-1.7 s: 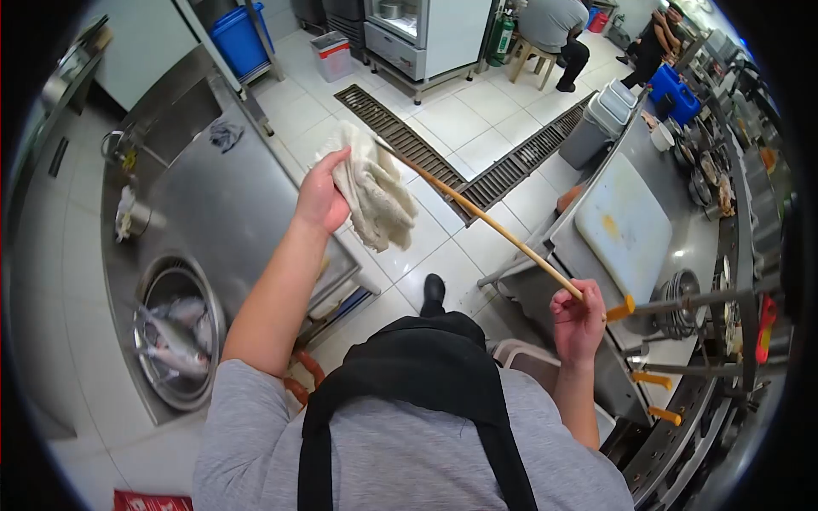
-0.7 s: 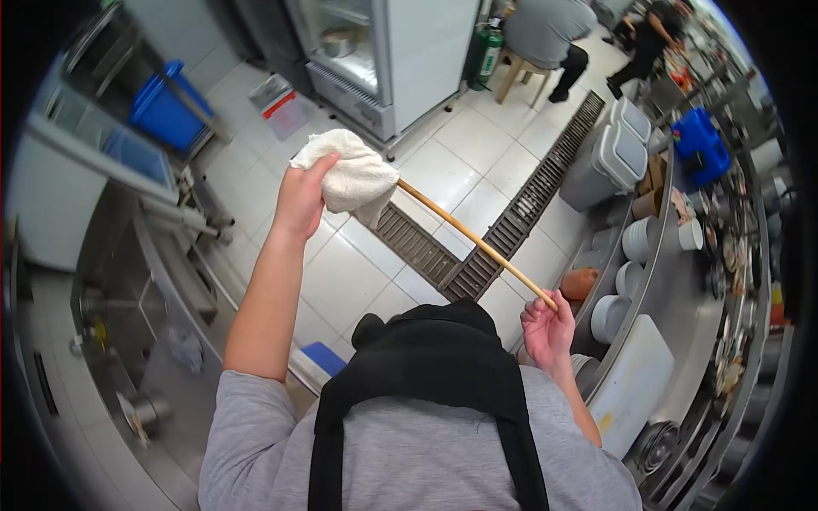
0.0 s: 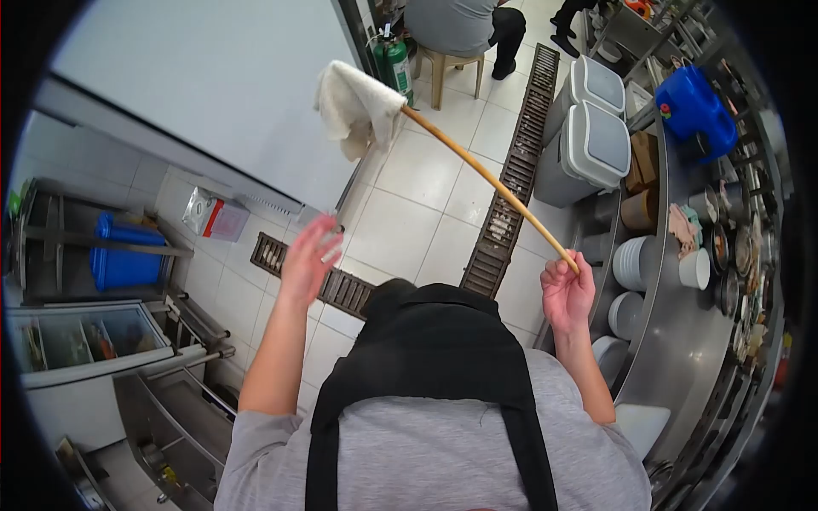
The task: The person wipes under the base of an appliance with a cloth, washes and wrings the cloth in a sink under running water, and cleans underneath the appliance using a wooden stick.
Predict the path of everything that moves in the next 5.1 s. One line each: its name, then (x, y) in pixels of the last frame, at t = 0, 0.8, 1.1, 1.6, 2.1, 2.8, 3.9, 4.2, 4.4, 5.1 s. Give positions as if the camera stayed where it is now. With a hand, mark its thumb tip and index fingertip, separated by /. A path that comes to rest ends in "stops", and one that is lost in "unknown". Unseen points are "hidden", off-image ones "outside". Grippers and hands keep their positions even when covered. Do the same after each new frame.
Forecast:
white cloth: (355, 105) (386, 33) (372, 34) (383, 46) (392, 82) (385, 95) (352, 99) (356, 99) (367, 99) (368, 101)
long wooden stick: (493, 181) (460, 47) (443, 26) (442, 32) (436, 81) (409, 108) (376, 112) (392, 115) (402, 114) (400, 111)
left hand: (321, 227)/(328, 225) (365, 159)/(370, 163) (418, 117)/(423, 121) (467, 75)/(472, 81) (424, 145)/(425, 151) (459, 171)/(452, 173) (456, 192)/(449, 195) stops
right hand: (582, 254)/(571, 254) (521, 51)/(511, 52) (490, 13)/(484, 16) (478, 14)/(475, 18) (472, 72)/(467, 76) (434, 115)/(426, 109) (400, 117)/(393, 114) (421, 119)/(411, 115) (434, 116)/(424, 112) (425, 114)/(418, 115)

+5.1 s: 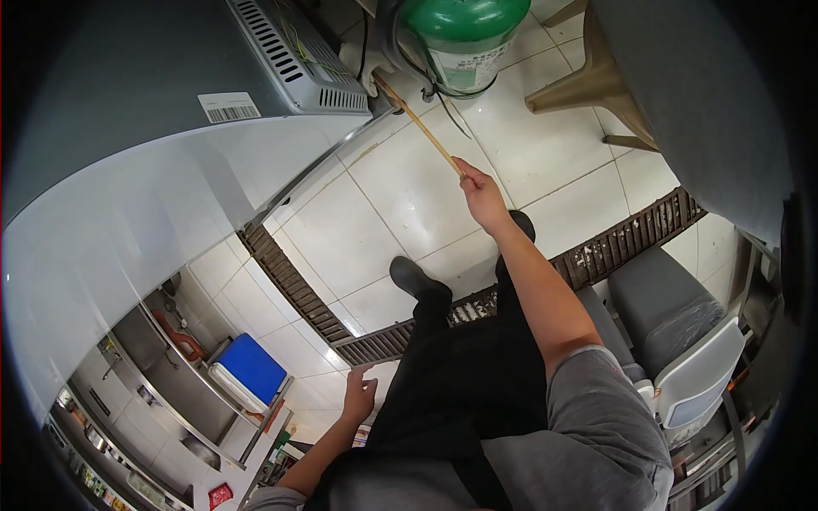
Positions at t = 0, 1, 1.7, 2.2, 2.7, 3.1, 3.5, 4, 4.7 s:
white cloth: (363, 66) (381, 89) (376, 87) (343, 48) hidden hidden hidden hidden hidden
long wooden stick: (423, 128) (461, 163) (428, 152) (402, 106) (380, 76) (362, 59) (366, 64) hidden hidden
left hand: (375, 381)/(372, 366) (386, 381)/(384, 367) (383, 377)/(381, 362) (312, 309)/(293, 287) (57, 301)/(36, 323) (66, 321)/(38, 326) (65, 315)/(39, 323) (67, 330)/(41, 325) (77, 336)/(49, 334)
right hand: (463, 179)/(453, 162) (522, 225)/(517, 204) (467, 210)/(458, 193) (450, 162)/(441, 132) (406, 107)/(403, 86) (385, 84)/(384, 70) (392, 94)/(387, 76) (365, 44)/(363, 40) (347, 23)/(349, 23)

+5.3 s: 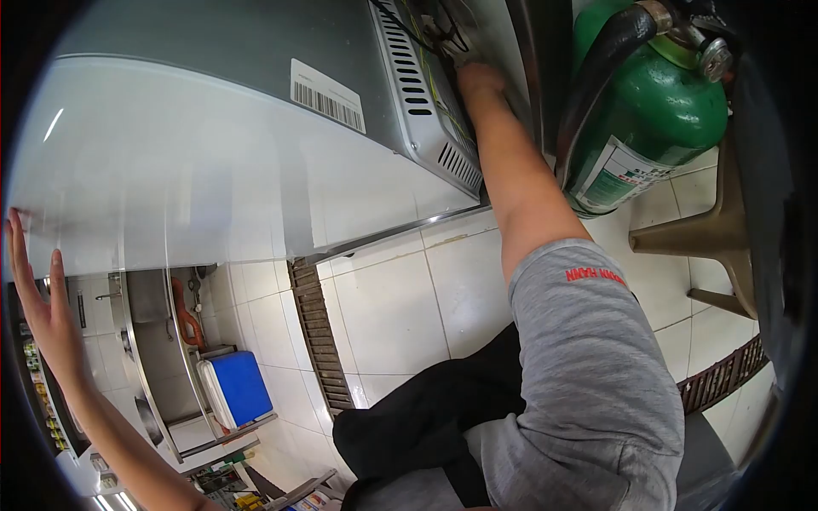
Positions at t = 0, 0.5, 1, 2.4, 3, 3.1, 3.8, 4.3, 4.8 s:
right hand: (468, 71)/(469, 74) (471, 89)/(471, 85) (476, 109)/(474, 105) (465, 77)/(466, 79) (485, 79)/(481, 78) (478, 73)/(475, 71) (475, 108)/(472, 108) (486, 115)/(484, 115) (494, 152)/(496, 148)

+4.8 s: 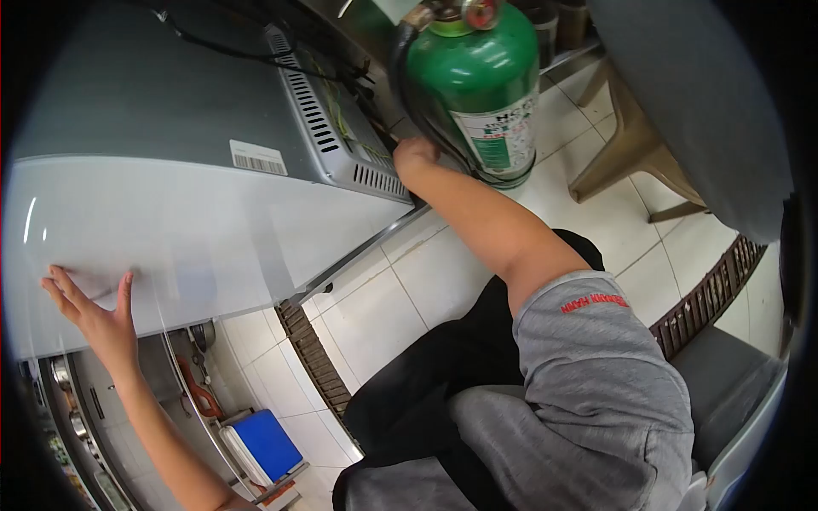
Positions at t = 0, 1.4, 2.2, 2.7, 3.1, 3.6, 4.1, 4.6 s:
long wooden stick: hidden (474, 217) (491, 214) (461, 202) (439, 184) (478, 236) (453, 239) (438, 218)
right hand: (410, 160)/(413, 156) (552, 257)/(525, 225) (582, 264)/(555, 236) (524, 226)/(508, 209) (492, 221)/(472, 191) (561, 255)/(535, 235) (526, 237)/(508, 227) (509, 200)/(489, 192)

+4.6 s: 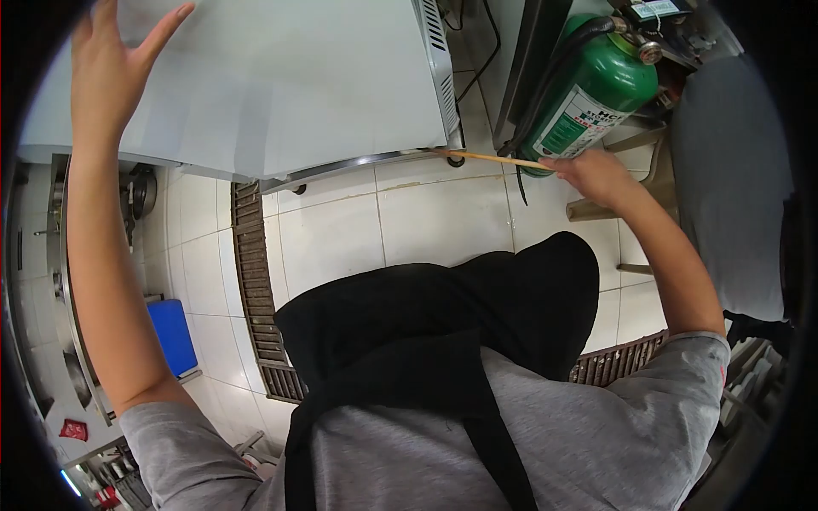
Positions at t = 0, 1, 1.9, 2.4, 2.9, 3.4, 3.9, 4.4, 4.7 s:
long wooden stick: (491, 158) (436, 191) (407, 175) (426, 186) (348, 176) (404, 180) (394, 174) (380, 164) (346, 165)
right hand: (560, 175)/(545, 161) (512, 245)/(494, 215) (458, 211)/(442, 186) (452, 232)/(447, 208) (368, 198)/(362, 178) (435, 221)/(429, 198) (423, 212)/(413, 183) (389, 185)/(388, 157) (356, 182)/(354, 161)

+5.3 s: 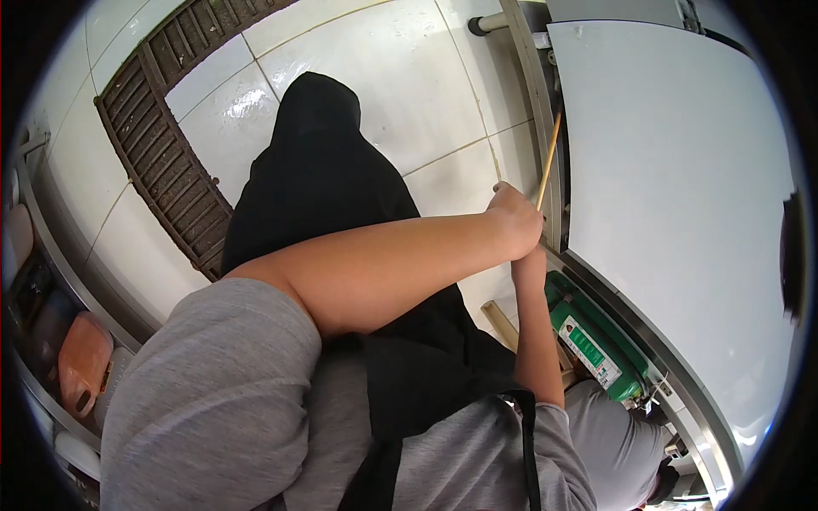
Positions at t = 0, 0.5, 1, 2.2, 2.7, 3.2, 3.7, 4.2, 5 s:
white cloth: hidden (557, 93) (558, 135) hidden hidden hidden hidden hidden (545, 81)
long wooden stick: (548, 162) (558, 170) (560, 239) (557, 224) (565, 211) (563, 211) (560, 209) (555, 186) (558, 183)
left hand: (517, 234)/(515, 227) (514, 230)/(513, 224) (515, 237)/(507, 223) (515, 237)/(507, 223) (513, 241)/(507, 228) (516, 244)/(510, 230) (502, 230)/(500, 228) stops
right hand: (520, 242)/(542, 214) (537, 238)/(556, 214) (546, 318)/(560, 293) (534, 265)/(546, 251) (558, 215)/(558, 209) (554, 211)/(543, 207) (537, 208)/(534, 207) (540, 213)/(540, 220) (559, 263)/(565, 266)

